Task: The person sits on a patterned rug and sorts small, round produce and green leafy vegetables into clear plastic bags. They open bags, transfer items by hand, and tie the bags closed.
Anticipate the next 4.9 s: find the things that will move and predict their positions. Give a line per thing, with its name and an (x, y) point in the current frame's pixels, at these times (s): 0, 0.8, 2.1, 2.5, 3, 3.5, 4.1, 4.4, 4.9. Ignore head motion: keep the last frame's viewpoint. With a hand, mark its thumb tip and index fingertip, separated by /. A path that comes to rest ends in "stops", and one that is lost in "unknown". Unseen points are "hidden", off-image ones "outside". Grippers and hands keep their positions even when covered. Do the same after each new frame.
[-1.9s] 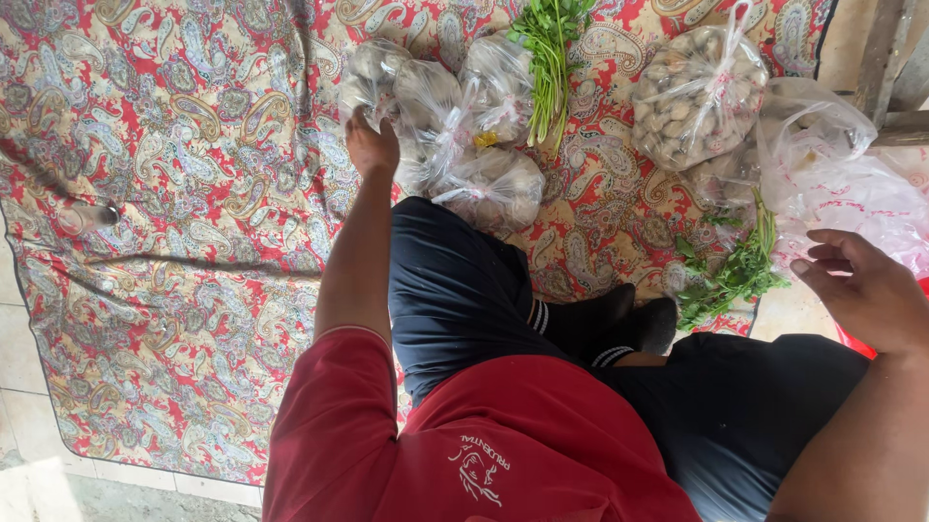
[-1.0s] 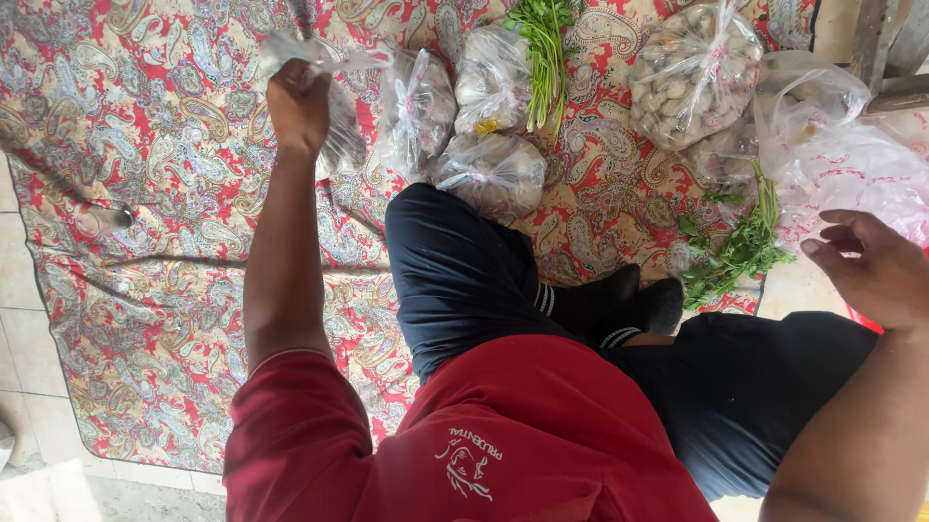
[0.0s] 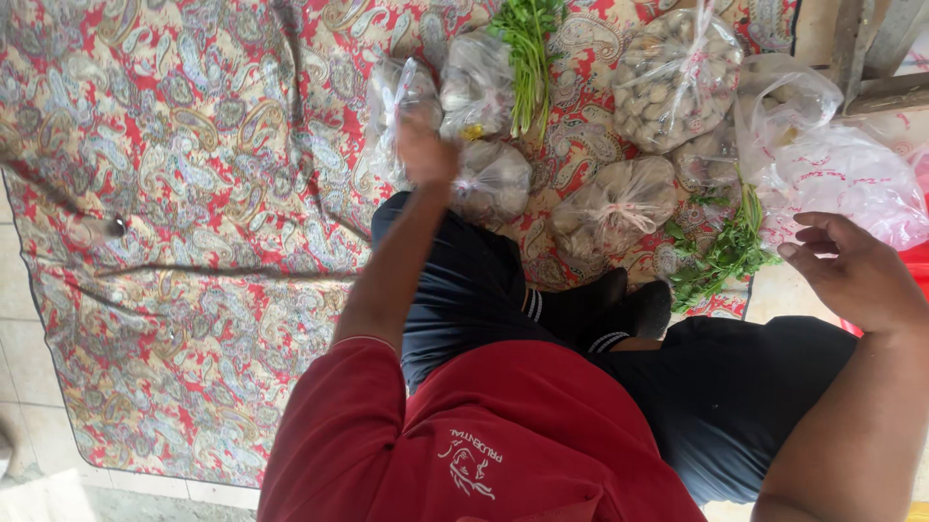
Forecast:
knotted clear bag of greyish round produce: (402, 113) (453, 130) (620, 147) stops
smaller clear bag of round produce: (733, 138) (774, 139) (767, 144) (777, 141) (773, 166) (733, 138) (740, 131) (730, 141) (727, 166)
left hand: (457, 133)/(425, 109) (451, 118)/(445, 124) (698, 203)/(710, 194) (721, 230)/(727, 229) (778, 154)/(795, 144) (715, 94)/(726, 89) (689, 140)/(689, 121) (671, 148)/(667, 136) (753, 131)/(743, 139)
right hand: (787, 249)/(805, 220) (784, 201)/(854, 148) (783, 153)/(794, 152) (847, 93)/(874, 74) (847, 108)/(851, 95) (743, 159)/(746, 133) (748, 153)/(752, 142) (769, 183)/(762, 180) (766, 151)/(751, 143)

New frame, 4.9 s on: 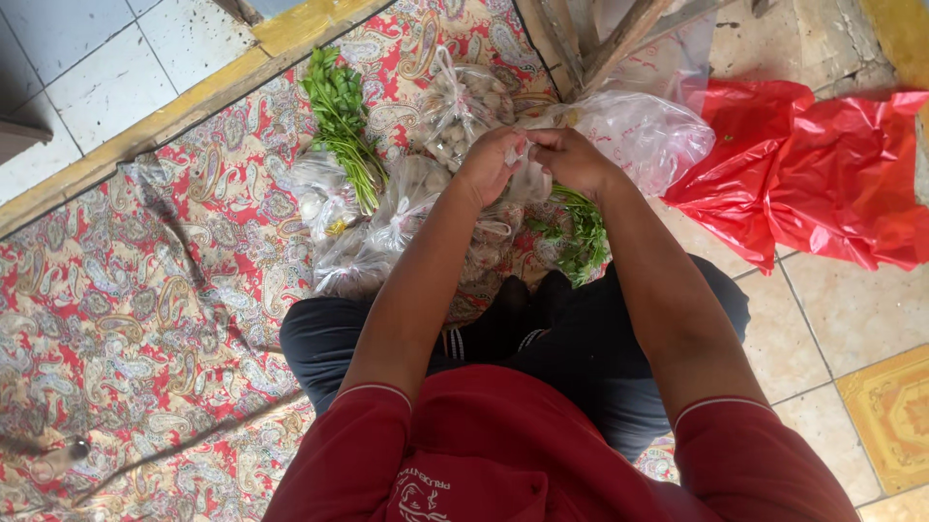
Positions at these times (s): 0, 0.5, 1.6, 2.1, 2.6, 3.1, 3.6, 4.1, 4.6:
smaller clear bag of round produce: (525, 171) (532, 162) (535, 155) (552, 107) (541, 100) stops
translucent carrier bag with pink print: (647, 141) (647, 141) (647, 141) (647, 141) (647, 141) (635, 147) (627, 137) (701, 98) (523, 289)
crumpled clear plastic bag: hidden hidden hidden hidden hidden hidden hidden (597, 178) (544, 190)
left hand: (522, 140)/(519, 149) (488, 127)/(506, 141) (490, 170)/(489, 143) (356, 304)/(338, 285) (340, 263)/(395, 210) (381, 315)/(388, 304) (351, 313)/(362, 307) (439, 289)/(437, 269) (498, 318)/(503, 299)
right hand: (534, 151)/(522, 150) (533, 149)/(535, 157) (552, 113)/(550, 113) (561, 97)/(579, 62) (505, 184)/(511, 139) (579, 178)/(568, 166) (685, 111)/(694, 122) (801, 70)/(809, 73) (537, 207)/(540, 194)

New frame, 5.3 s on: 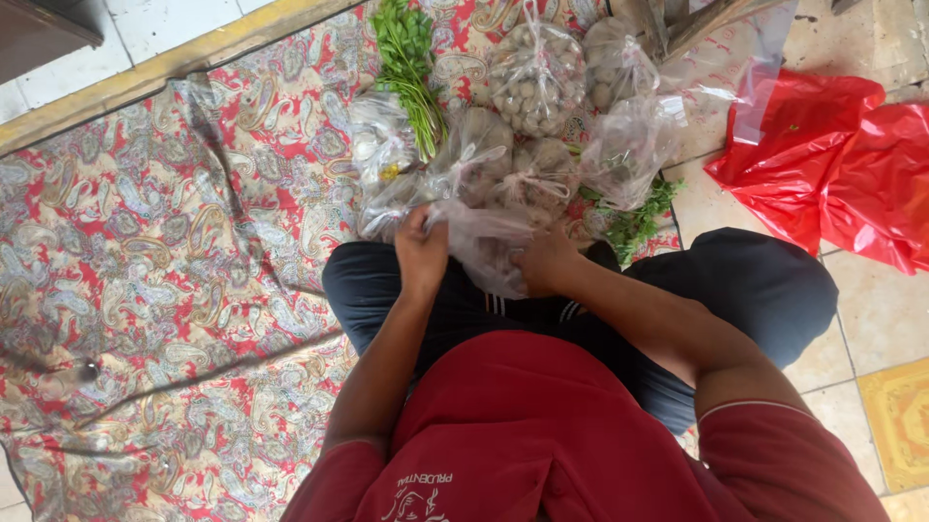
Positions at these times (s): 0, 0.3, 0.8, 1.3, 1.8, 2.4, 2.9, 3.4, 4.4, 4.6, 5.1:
knotted clear bag of brownish round produce: (534, 181) (534, 181) (534, 181) (534, 181) (534, 181) (534, 181) (534, 181) (534, 181) (528, 199) (528, 201) (497, 221)
smaller clear bag of round produce: (620, 64) (620, 64) (620, 64) (635, 57) (640, 124) (532, 203) (622, 199) (587, 252) hidden hidden hidden
translucent carrier bag with pink print: (486, 244) (524, 256) (568, 236) (576, 223) (553, 180) (439, 194) (595, 167) (611, 227) (604, 235) (583, 231) (562, 240)
crumpled clear plastic bag: (630, 149) (622, 141) (801, 92) (788, 76) stops
left hand: (444, 222)/(449, 211) (471, 286)/(466, 289) (483, 262)/(491, 267) (484, 264)/(484, 261) (472, 210)/(472, 166) (507, 268)/(508, 222) (595, 239)/(607, 217) (517, 261)/(532, 249) (557, 316)/(567, 310) (540, 317)/(551, 296) (554, 309)/(547, 303)
right hand: (509, 284)/(507, 262) (616, 140)/(634, 130) (753, 120)/(779, 105) (622, 89)/(654, 58) (690, 82)/(663, 71) (583, 127)/(545, 130) (646, 157)/(638, 154) (531, 283)/(537, 262) (534, 197)/(528, 185) (530, 212)/(525, 202) (517, 223)/(515, 213)

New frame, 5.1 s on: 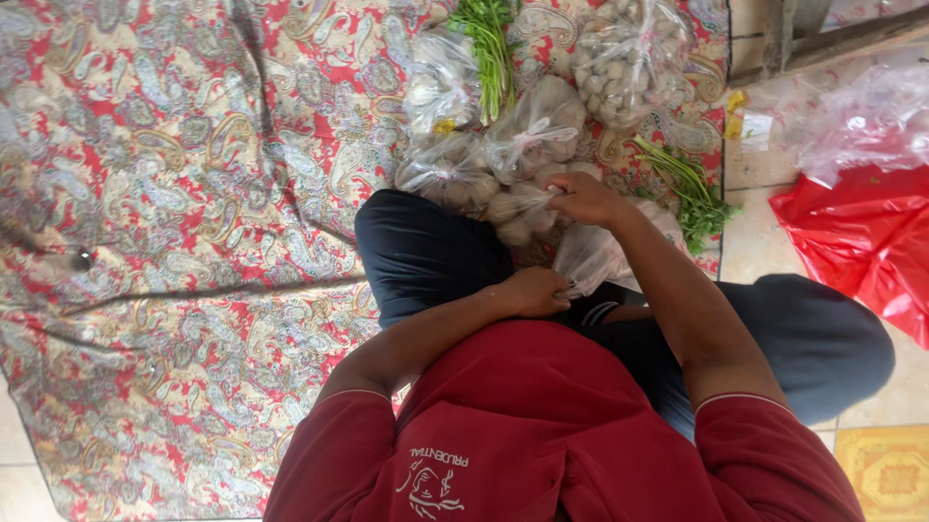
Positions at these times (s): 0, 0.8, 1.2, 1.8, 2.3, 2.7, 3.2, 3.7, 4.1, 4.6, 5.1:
large clear bag of small pale round produce: (634, 61) (634, 61) (634, 61) (627, 45) (608, 49) (627, 61) (639, 91) (668, 128) (652, 230) (627, 235) (622, 212)
translucent carrier bag with pink print: (610, 249) (649, 227) (623, 232) (586, 238) (584, 234) (587, 233) (594, 238) (627, 226) (640, 283) (626, 218) (605, 209)
left hand: (569, 307)/(562, 299) (601, 220)/(619, 206) (575, 232)/(588, 218) (545, 273)/(548, 274) (548, 289)/(553, 284) (547, 286)/(550, 282) (545, 279)/(548, 280) (584, 226)/(593, 221) (580, 172)/(602, 172) (615, 210)/(629, 195) (582, 176)/(595, 170)
right hand: (550, 210)/(549, 199) (680, 232)/(684, 225) (613, 232)/(615, 226) (604, 60)/(638, 26) (598, 70)/(615, 39) (626, 118)/(632, 112) (620, 138)/(626, 98) (711, 145)/(713, 133) (732, 218)/(737, 213) (622, 216)/(628, 206) (674, 225)/(701, 229)

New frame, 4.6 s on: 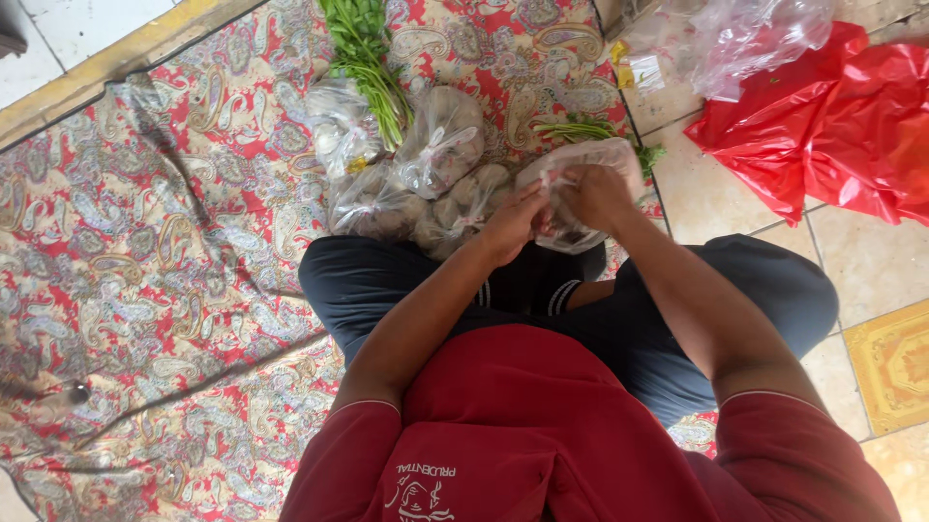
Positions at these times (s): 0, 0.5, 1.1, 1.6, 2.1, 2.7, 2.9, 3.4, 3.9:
large clear bag of small pale round produce: (569, 210) (555, 191) (565, 200) stops
translucent carrier bag with pink print: (578, 191) (557, 189) (560, 217) (561, 218) (582, 206) (573, 191) (567, 198) (560, 203) (560, 203)
small bunch of leafy greens: (592, 133) (592, 133) (629, 109) (628, 143) (685, 100) (565, 170) (569, 175) (595, 174) (595, 174)
left hand: (544, 193)/(556, 173) (504, 170)/(517, 161) (508, 284)/(499, 290) (513, 265)/(515, 273) (529, 173)/(540, 169) (513, 180)/(528, 165) (510, 193)/(527, 186) (374, 276)/(348, 258) (358, 276)/(330, 264)
right hand: (559, 195)/(563, 183) (610, 188)/(638, 183) (607, 131)/(610, 109) (619, 142)/(625, 132) (772, 55)/(714, 70) (581, 192)/(594, 164) (590, 195)/(585, 175) (650, 73)/(647, 65) (670, 54)/(671, 39)

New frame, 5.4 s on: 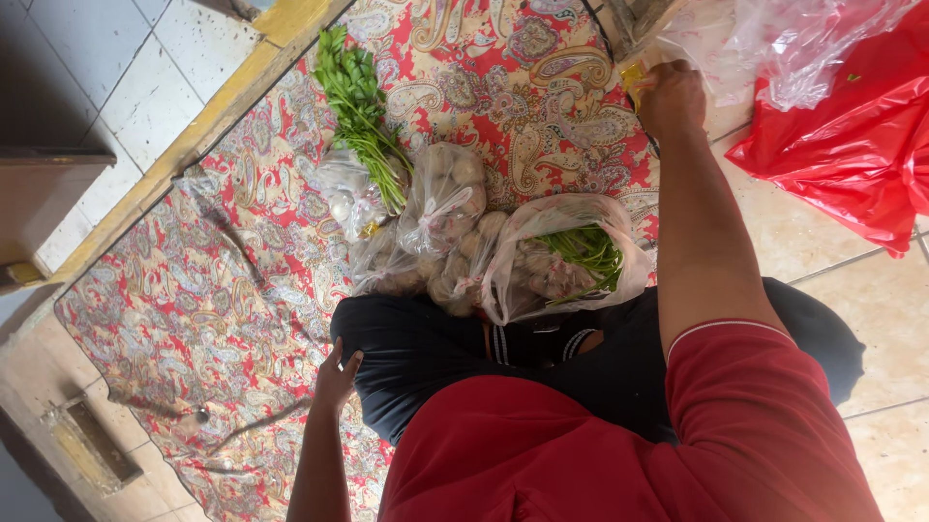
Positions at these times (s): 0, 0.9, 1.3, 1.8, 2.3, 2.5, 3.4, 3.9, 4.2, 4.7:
translucent carrier bag with pink print: (563, 258) (587, 243) (573, 240) (597, 240) (578, 256) (570, 257) (590, 240) stops
small yellow packet: (637, 99) (656, 126) (538, 253) hidden hidden hidden hidden hidden hidden hidden
small yellow packet: (631, 75) (631, 75) (631, 75) (631, 75) (631, 75) (631, 73) (653, 103) (615, 238) (534, 259) hidden
left hand: (361, 353)/(337, 341) (541, 322)/(523, 293) (487, 275)/(495, 251) (544, 280)/(548, 270) (545, 287)/(548, 274) (518, 308)/(519, 293) (504, 279)/(507, 291) (506, 289)/(521, 275) (494, 288)/(509, 276) (488, 299)/(504, 288)
right hand: (649, 93)/(656, 72) (654, 125)/(659, 123) (547, 257)/(552, 250) (578, 242)/(577, 232) (651, 98)/(655, 89) (660, 74)/(665, 58) (663, 110)/(669, 109) (623, 252)/(626, 243) (541, 275)/(548, 262) (524, 279)/(530, 261)

